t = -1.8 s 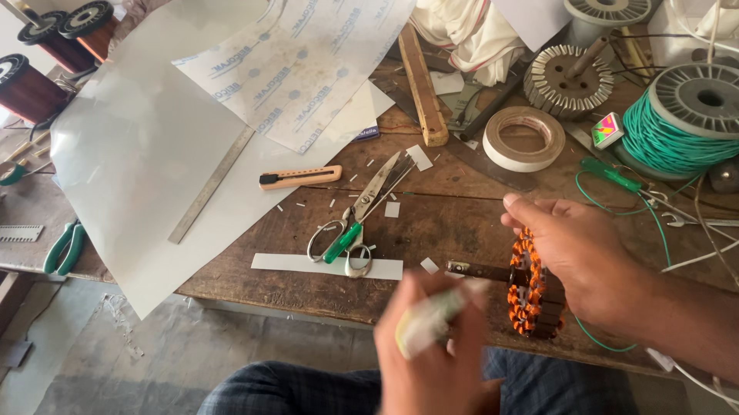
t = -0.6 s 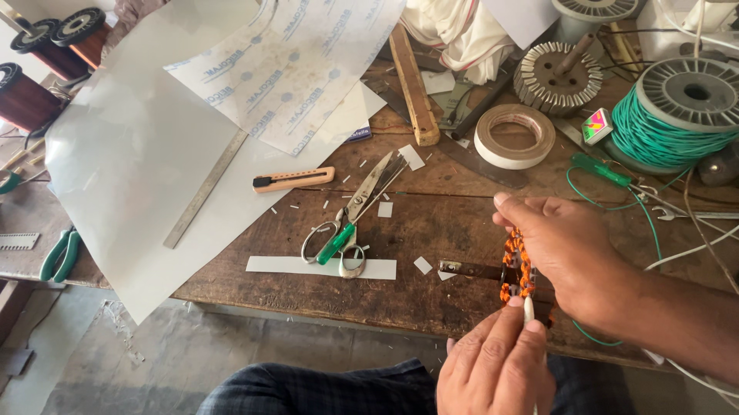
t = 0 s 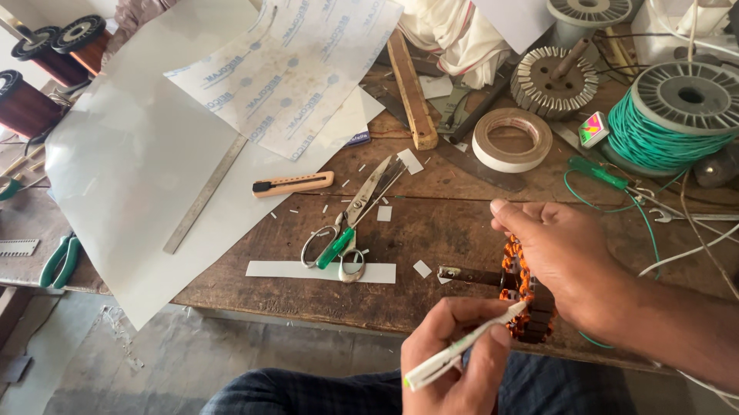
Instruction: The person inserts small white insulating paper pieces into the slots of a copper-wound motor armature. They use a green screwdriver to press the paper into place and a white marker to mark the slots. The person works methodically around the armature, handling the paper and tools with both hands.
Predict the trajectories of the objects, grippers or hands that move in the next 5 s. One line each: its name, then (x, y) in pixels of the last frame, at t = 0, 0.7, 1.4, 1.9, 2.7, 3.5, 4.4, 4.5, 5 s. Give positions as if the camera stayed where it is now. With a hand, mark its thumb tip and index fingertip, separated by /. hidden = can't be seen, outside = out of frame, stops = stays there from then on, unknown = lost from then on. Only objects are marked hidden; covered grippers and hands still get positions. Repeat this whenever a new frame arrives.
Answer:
white marker pen: (464, 346) (383, 236) (370, 257) stops
left hand: (497, 328)/(499, 310) (437, 290)/(422, 248) (462, 336)/(452, 327) (506, 349)/(533, 285) (495, 343)/(519, 300) (498, 354)/(526, 303) (506, 332)/(536, 290) (507, 328)/(529, 290) (515, 303)/(519, 288)

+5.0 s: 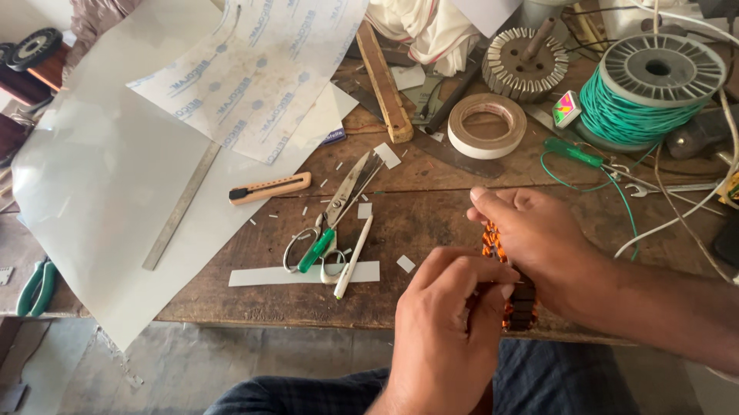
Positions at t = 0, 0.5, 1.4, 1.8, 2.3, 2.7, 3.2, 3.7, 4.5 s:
left hand: (499, 291)/(503, 275) (495, 297)/(503, 281) (502, 300)/(497, 288) (502, 302)/(496, 291) (502, 303)/(496, 293) (505, 306)/(502, 296) (509, 295)/(497, 289) (504, 287)/(498, 283) (524, 337)/(522, 333)

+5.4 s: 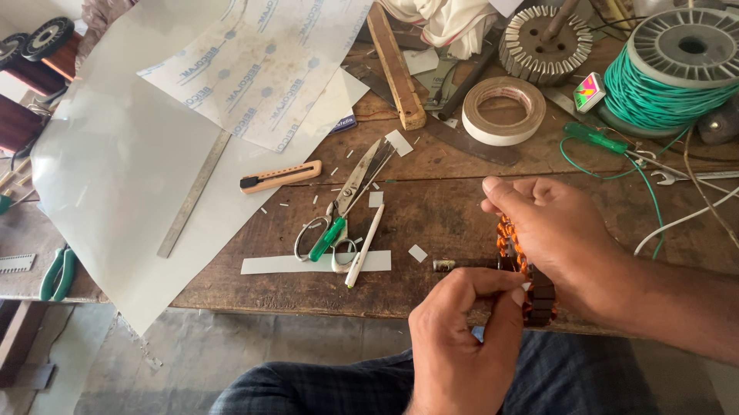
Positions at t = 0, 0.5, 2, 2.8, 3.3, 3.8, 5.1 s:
copper-wound motor armature: (525, 272) (527, 273) (523, 271) (523, 278) (505, 263) (514, 267) (516, 285)
small white insulating paper piece: (525, 286) (529, 286) hidden hidden (504, 274) (508, 278) (525, 277)
left hand: (513, 293)/(512, 282) (516, 292)/(517, 283) (519, 305)/(521, 286) (521, 298)/(520, 286) (489, 282)/(500, 261) (501, 288)/(495, 270) (476, 300)/(511, 288)
right hand: (494, 184)/(493, 208) (496, 183)/(494, 209) (490, 186)/(490, 211) (487, 185)/(490, 211) (485, 162)/(471, 186) (502, 209)/(490, 226) (492, 222)/(491, 235)

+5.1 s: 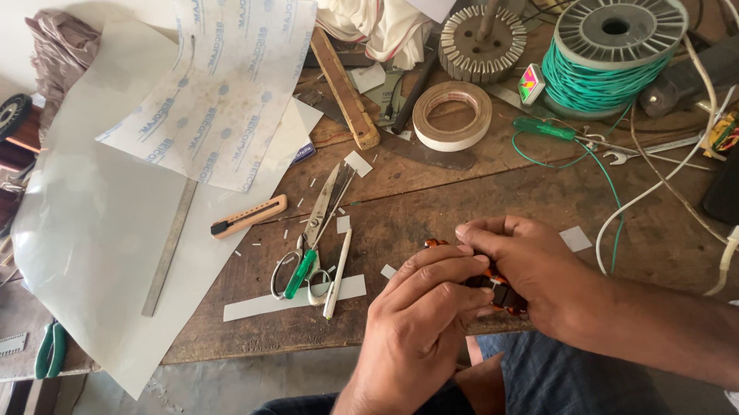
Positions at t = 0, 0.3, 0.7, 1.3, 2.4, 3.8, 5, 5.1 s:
copper-wound motor armature: (494, 286) (496, 286) (496, 283) (483, 259) (506, 252) (498, 267) (495, 274) (493, 276)
small white insulating paper piece: (388, 272) (388, 272) (388, 272) (388, 272) hidden (490, 296) (491, 288) (467, 287)
left hand: (455, 310)/(483, 295) (478, 300)/(482, 290) (482, 303)/(472, 266) (444, 301)/(433, 298) (461, 337)/(447, 295) (482, 323)/(495, 295) (474, 297)/(472, 285) (458, 300)/(455, 290)
right hand: (465, 224)/(468, 236) (464, 223)/(472, 236) (471, 222)/(474, 232) (499, 212)/(485, 225) (488, 188)/(478, 189) (479, 204)/(465, 204) stops

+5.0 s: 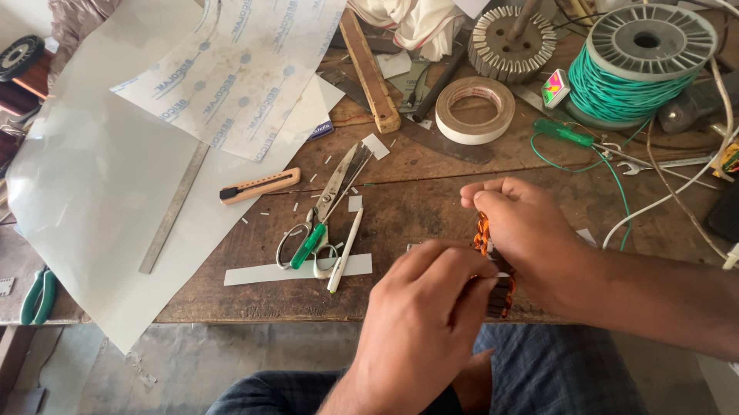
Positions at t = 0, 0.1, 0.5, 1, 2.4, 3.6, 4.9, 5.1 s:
copper-wound motor armature: (494, 272) (492, 274) (500, 264) (498, 264) (489, 275) (489, 269) (468, 245) (470, 241)
small white insulating paper piece: (502, 274) (479, 271) (490, 290) (496, 296) (464, 302) (487, 302) hidden hidden
left hand: (481, 285)/(481, 272) (465, 286)/(463, 275) (489, 305)/(472, 290) (495, 306)/(483, 307) (469, 311)/(454, 316) (486, 309)/(477, 311) (453, 247)/(446, 243) (455, 238)/(448, 237)
right hand: (479, 199)/(467, 199) (482, 201)/(470, 201) (491, 201)/(487, 200) (506, 209)/(490, 203) (502, 207)/(486, 203) (501, 209)/(485, 204) (480, 175)/(479, 178) (509, 199)/(513, 206)

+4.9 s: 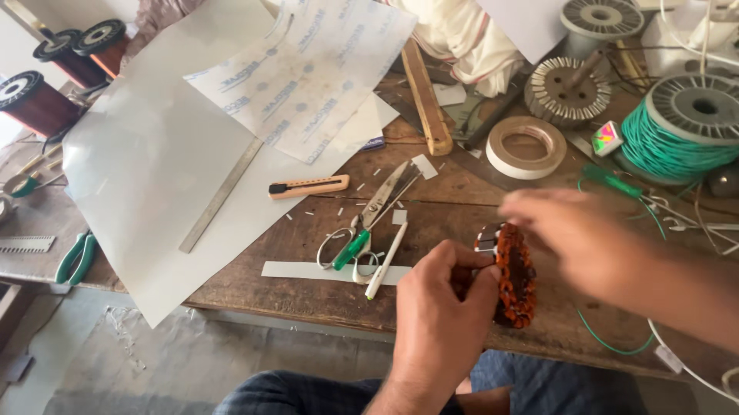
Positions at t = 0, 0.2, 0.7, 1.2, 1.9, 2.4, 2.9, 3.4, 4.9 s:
copper-wound motor armature: (507, 274) (510, 271) (513, 267) (518, 256) (519, 255) (517, 256) (515, 263) (513, 264) (517, 246)
small white insulating paper piece: hidden hidden (486, 271) (513, 267) (511, 267) (510, 268) (506, 266) (495, 276) hidden
left hand: (493, 273)/(484, 269) (495, 265)/(487, 263) (473, 280)/(469, 269) (493, 288)/(489, 273) (497, 283)/(489, 273) (491, 283)/(486, 272) (486, 275)/(486, 263) (475, 289)/(486, 275) (471, 275)/(465, 264)
right hand: (517, 210)/(514, 213) (544, 238)/(545, 246) (522, 272)/(527, 275) (532, 268)/(536, 275) (530, 269)/(537, 274) (528, 272)/(533, 273) (523, 280)/(533, 279) (520, 274)/(524, 278) (508, 253)/(508, 254)

